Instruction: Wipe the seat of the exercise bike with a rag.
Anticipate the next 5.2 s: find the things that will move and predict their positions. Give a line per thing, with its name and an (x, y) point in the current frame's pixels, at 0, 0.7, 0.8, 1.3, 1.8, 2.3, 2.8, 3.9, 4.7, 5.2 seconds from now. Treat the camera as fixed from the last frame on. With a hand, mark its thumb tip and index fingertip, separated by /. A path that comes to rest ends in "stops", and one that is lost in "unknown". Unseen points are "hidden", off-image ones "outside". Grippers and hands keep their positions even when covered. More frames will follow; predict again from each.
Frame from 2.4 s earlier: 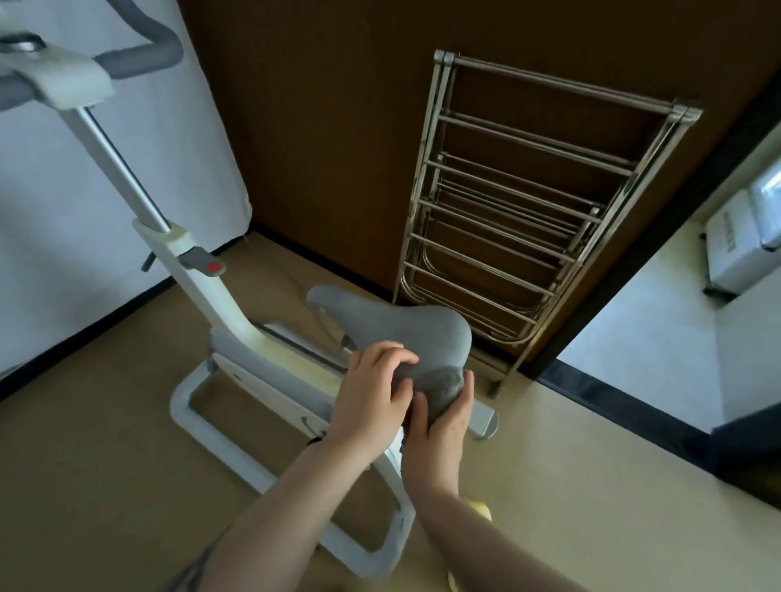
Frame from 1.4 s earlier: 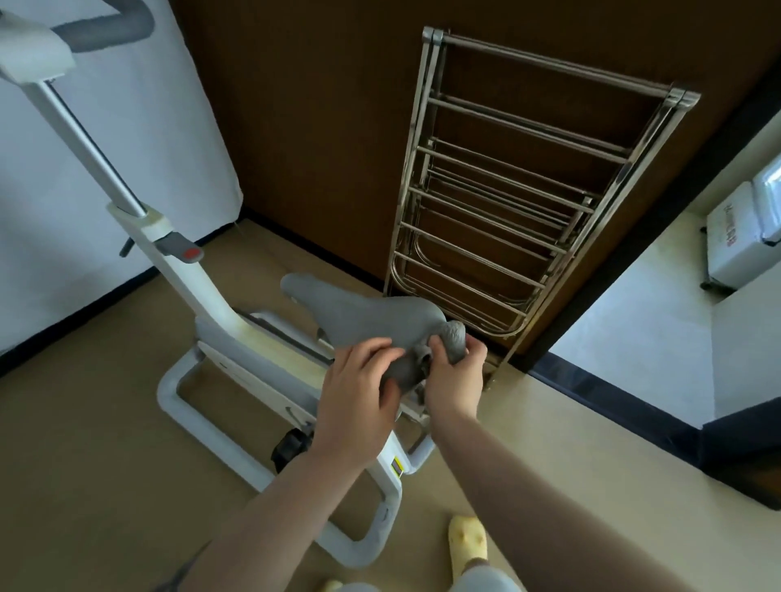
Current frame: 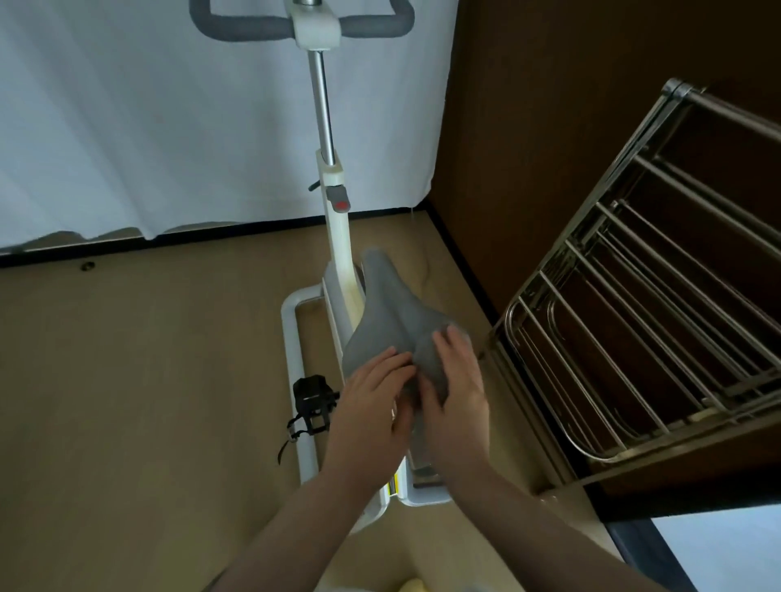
small gray rag: (432, 359) (399, 381) (412, 372) (385, 395) (403, 379) (417, 384) (447, 345) (459, 328) (456, 337) (459, 329)
left hand: (404, 393)/(416, 366) (364, 368)/(394, 356) (361, 364)/(396, 356) (355, 359)/(384, 353) (357, 359)/(373, 357) (369, 352)/(382, 349) (407, 350)/(416, 356) (425, 344)/(429, 340) (448, 367)/(438, 349) (438, 368)/(439, 348)
right hand: (420, 370)/(433, 330) (376, 378)/(434, 361) (397, 365)/(452, 356) (371, 372)/(420, 385) (391, 367)/(443, 381) (410, 368)/(453, 384) (429, 353)/(451, 327) (446, 322)/(442, 301) (450, 352)/(437, 315) (451, 332)/(441, 300)

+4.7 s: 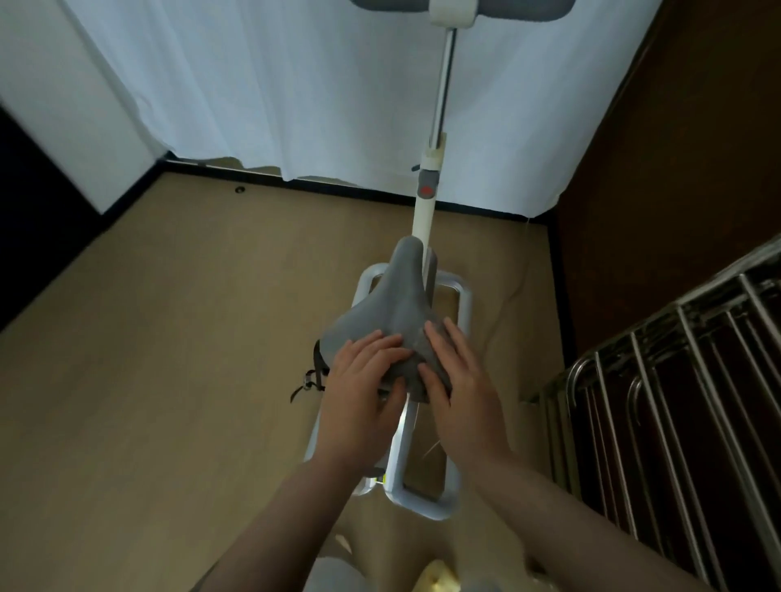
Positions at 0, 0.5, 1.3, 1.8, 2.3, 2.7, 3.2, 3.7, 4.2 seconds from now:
small gray rag: (433, 353) (442, 347) (438, 352) (428, 308) (431, 314) (430, 324) (436, 338) (400, 346) (430, 361)
left hand: (403, 377)/(408, 356) (394, 374)/(408, 355) (402, 361)/(412, 349) (416, 354)/(415, 339) (419, 357)/(417, 340) (406, 362)/(409, 344) (391, 365)/(397, 342) (377, 382)/(385, 345) (339, 384)/(353, 346)
right hand: (420, 365)/(423, 323) (431, 345)/(437, 310) (427, 357)/(429, 319) (424, 306)/(422, 280) (427, 318)/(425, 288) (423, 329)/(421, 305) (429, 343)/(432, 312) (387, 354)/(389, 329) (417, 363)/(432, 329)

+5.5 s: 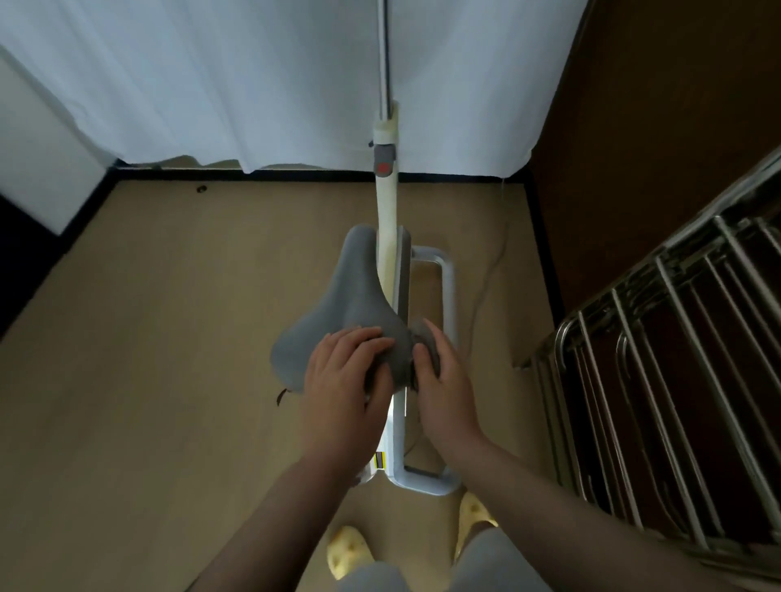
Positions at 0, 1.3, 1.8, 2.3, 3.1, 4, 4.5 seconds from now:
small gray rag: (423, 349) (390, 275) (381, 274) (379, 267) (374, 237) (361, 252) (347, 228)
left hand: (382, 361)/(388, 345) (384, 326)/(393, 319) (381, 311)/(382, 312) (367, 307)/(366, 303) (369, 304)/(372, 301) (375, 305)/(380, 304) (369, 302)/(371, 299)
right hand: (417, 345)/(418, 316) (382, 262)/(378, 248) (372, 278)/(376, 248) (366, 269)/(372, 245) (362, 231)/(371, 214) (353, 268)/(333, 254) (332, 243)/(331, 246)

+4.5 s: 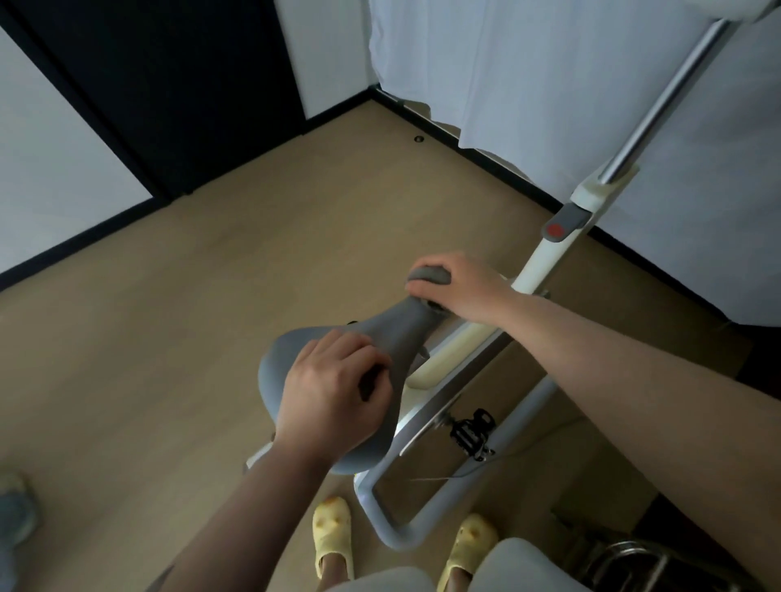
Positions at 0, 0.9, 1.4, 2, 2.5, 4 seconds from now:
small gray rag: (430, 280) (455, 282) (464, 275) (455, 279) (436, 285) (432, 286)
right hand: (403, 284)/(403, 285) (442, 270)/(452, 259) (451, 265)/(455, 268) (440, 267)/(443, 262) (415, 280)/(412, 281) (420, 279)/(419, 263)

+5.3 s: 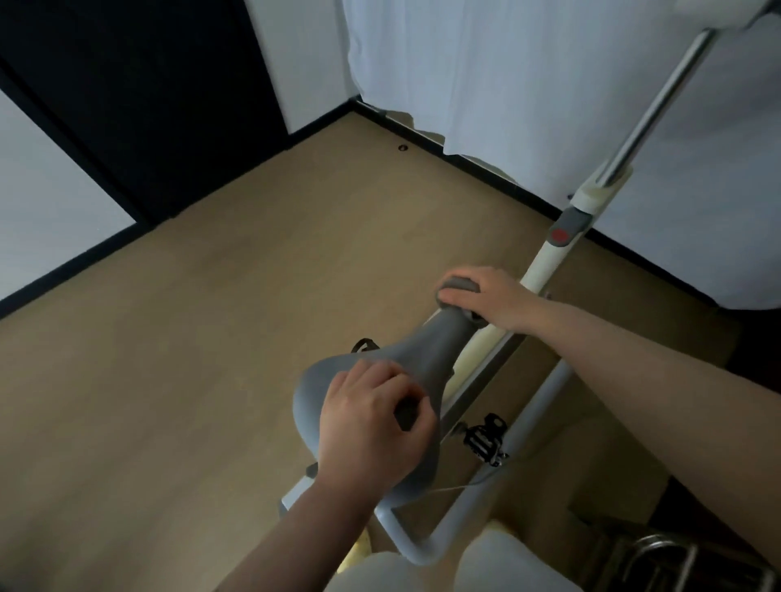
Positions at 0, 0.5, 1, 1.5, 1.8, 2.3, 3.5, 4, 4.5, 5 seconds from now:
small gray rag: (459, 290) (483, 286) (467, 283) (500, 287) (441, 313) (419, 312) (479, 302) (438, 326) (423, 365) (410, 380)
left hand: (425, 399)/(423, 407) (428, 403)/(428, 410) (427, 401)/(427, 408) (418, 396)/(420, 405) (418, 395)/(415, 404) (415, 397)/(413, 404) (423, 400)/(421, 410) (397, 391)/(399, 388) (372, 402)/(357, 380) (357, 393)/(354, 375)
right hand: (435, 293)/(432, 299) (477, 273)/(476, 272) (456, 271)/(454, 272) (495, 275)/(496, 269) (419, 319)/(415, 288) (391, 318)/(399, 324) (467, 284)/(469, 274) (425, 342)/(411, 302) (413, 375)/(404, 350) (392, 382)/(397, 356)

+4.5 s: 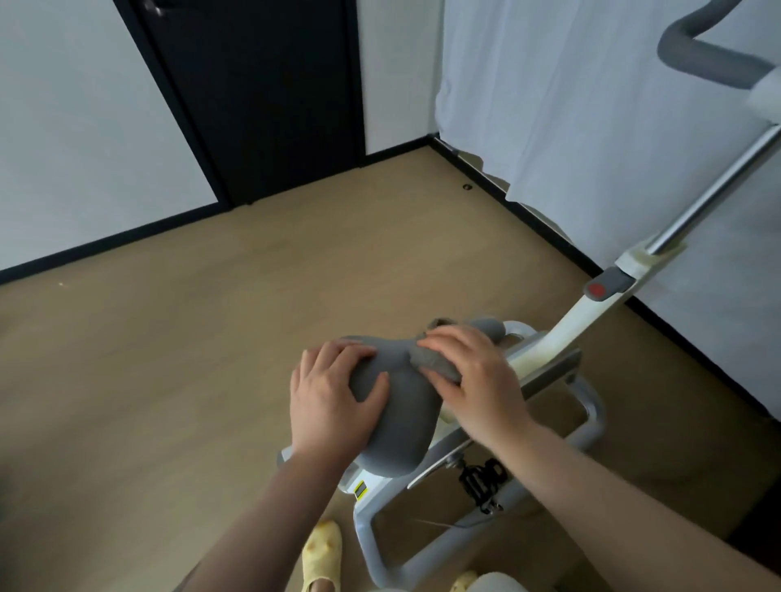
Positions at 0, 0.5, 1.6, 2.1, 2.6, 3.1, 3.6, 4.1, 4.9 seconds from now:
small gray rag: (434, 358) (420, 367) (410, 328) (387, 374) (419, 355) (350, 350) (336, 339) (319, 371) (300, 390)
left hand: (382, 375)/(374, 356) (372, 364)/(373, 351) (336, 348)/(358, 337) (336, 352)/(357, 339) (332, 355)/(354, 337) (332, 366)/(330, 343) (308, 370)/(317, 355) (293, 389)/(304, 365) (343, 409)/(323, 409)
right hand: (424, 363)/(421, 341) (404, 363)/(414, 345) (399, 321)/(411, 303) (379, 384)/(374, 351) (408, 360)/(407, 330) (332, 355)/(329, 333) (318, 349)/(314, 340) (305, 381)/(294, 371) (303, 411)/(299, 414)

